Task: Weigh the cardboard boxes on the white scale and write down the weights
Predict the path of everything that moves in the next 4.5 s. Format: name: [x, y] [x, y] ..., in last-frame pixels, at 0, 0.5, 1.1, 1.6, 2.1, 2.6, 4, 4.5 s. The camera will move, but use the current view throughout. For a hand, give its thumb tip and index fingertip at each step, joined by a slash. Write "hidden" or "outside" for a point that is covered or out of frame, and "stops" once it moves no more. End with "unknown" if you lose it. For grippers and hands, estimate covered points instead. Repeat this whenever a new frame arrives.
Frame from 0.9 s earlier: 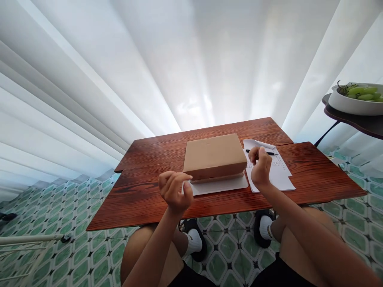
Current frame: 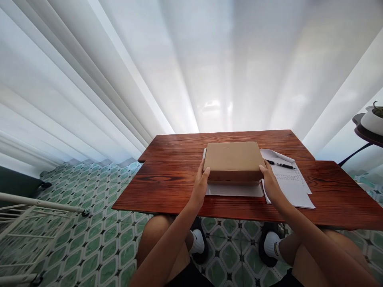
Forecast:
brown cardboard box: [233, 161] [234, 162] [234, 160] [229, 157] [211, 154] [182, 151] [168, 165] [169, 166]
left hand: [207, 167]/[206, 158] [209, 166]/[209, 160] [208, 166]/[208, 158] [202, 166]/[200, 156] [182, 162]/[181, 151] [154, 156]/[154, 150] [141, 166]/[139, 161] [146, 168]/[143, 162]
right hand: [261, 164]/[259, 155] [258, 166]/[258, 157] [257, 166]/[256, 155] [244, 172]/[250, 155] [224, 172]/[234, 150] [197, 166]/[204, 150] [182, 175]/[188, 158] [183, 176]/[188, 159]

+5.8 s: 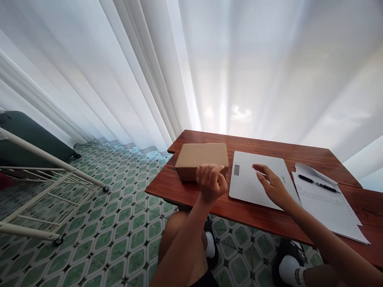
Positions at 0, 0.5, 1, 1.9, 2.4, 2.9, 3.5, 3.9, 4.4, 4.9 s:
black pen: [318, 183] [318, 183] [318, 183] [314, 181] [315, 176] outside [332, 200] [326, 196] stops
left hand: [217, 173]/[224, 168] [273, 212]/[274, 215] [281, 221]/[284, 225] [354, 250]/[354, 248] [342, 245]/[343, 245] [343, 245]/[344, 246] [350, 246]/[348, 248] [349, 247]/[346, 249] stops
right hand: [257, 172]/[252, 167] [290, 181]/[283, 188] [296, 187]/[298, 196] [329, 188]/[324, 183] [327, 184]/[328, 184] [355, 182]/[362, 186] [306, 188]/[313, 196] stops

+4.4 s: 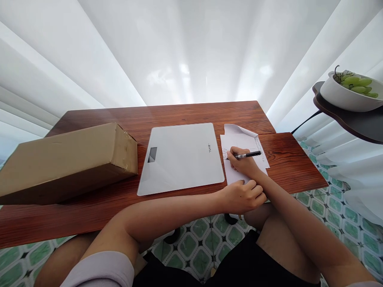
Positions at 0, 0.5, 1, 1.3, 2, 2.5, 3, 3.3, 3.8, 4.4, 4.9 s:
black pen: [245, 155] [245, 154] [245, 154] [246, 154] [245, 138] [243, 140] stops
left hand: [257, 198]/[255, 198] [256, 198]/[255, 198] [256, 196]/[255, 198] [257, 196]/[255, 198] [252, 194]/[253, 198] [253, 194]/[253, 198] [255, 194]/[253, 198] [258, 198]/[253, 200] [238, 190]/[234, 193] [112, 173]/[115, 159] [2, 196]/outside
right hand: [228, 152]/[234, 160] [228, 152]/[235, 159] [228, 152]/[235, 160] [229, 151]/[236, 159] [253, 139]/[253, 135] [254, 144]/[251, 140] [249, 135]/[246, 144] [226, 146]/[231, 157] [220, 150]/[225, 162] [215, 152]/[221, 162] [219, 161]/[220, 169]

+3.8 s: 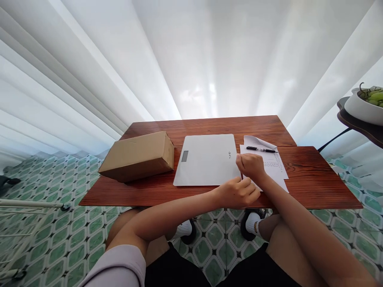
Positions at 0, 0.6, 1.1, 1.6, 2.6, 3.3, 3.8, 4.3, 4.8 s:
brown cardboard box: [139, 156] [139, 156] [139, 156] [139, 156] [141, 157] [141, 158] [139, 157] [136, 152] [147, 145]
left hand: [253, 191]/[249, 193] [167, 161]/[171, 152] [115, 167]/[111, 157] [100, 167]/[91, 155] [114, 164]/[105, 158] [114, 164]/[103, 158] [112, 163]/[100, 156] [108, 161]/[94, 153] [118, 158]/[103, 147]
right hand: [239, 155]/[243, 167] [234, 157]/[240, 167] [237, 164]/[238, 172] [189, 154]/[192, 159] [155, 154]/[162, 149] [156, 153]/[162, 148] [156, 152]/[160, 148] [157, 150]/[161, 142] [169, 148]/[174, 136]

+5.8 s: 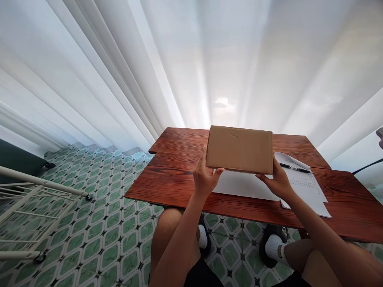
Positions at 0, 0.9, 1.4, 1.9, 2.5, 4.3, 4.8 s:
brown cardboard box: [240, 150] [250, 155] [250, 158] [249, 161] [249, 160] [260, 162] [260, 162]
left hand: [224, 167]/[205, 146] [233, 171]/[221, 151] [232, 171]/[221, 152] [231, 174]/[221, 154] [234, 174]/[222, 155] [262, 244]/[256, 242] [275, 217]/[281, 220]
right hand: [255, 173]/[264, 151] [272, 173]/[277, 154] [272, 173]/[275, 155] [271, 175]/[272, 160] [270, 176]/[271, 167] [228, 212]/[238, 222] [252, 216]/[244, 220]

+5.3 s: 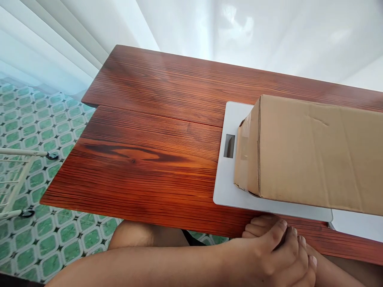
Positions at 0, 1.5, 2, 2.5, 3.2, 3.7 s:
right hand: [265, 231]/[259, 222] [286, 234]/[270, 227] [285, 235]/[268, 234] [290, 232]/[274, 226] [285, 229]/[292, 217] [282, 240]/[291, 220]

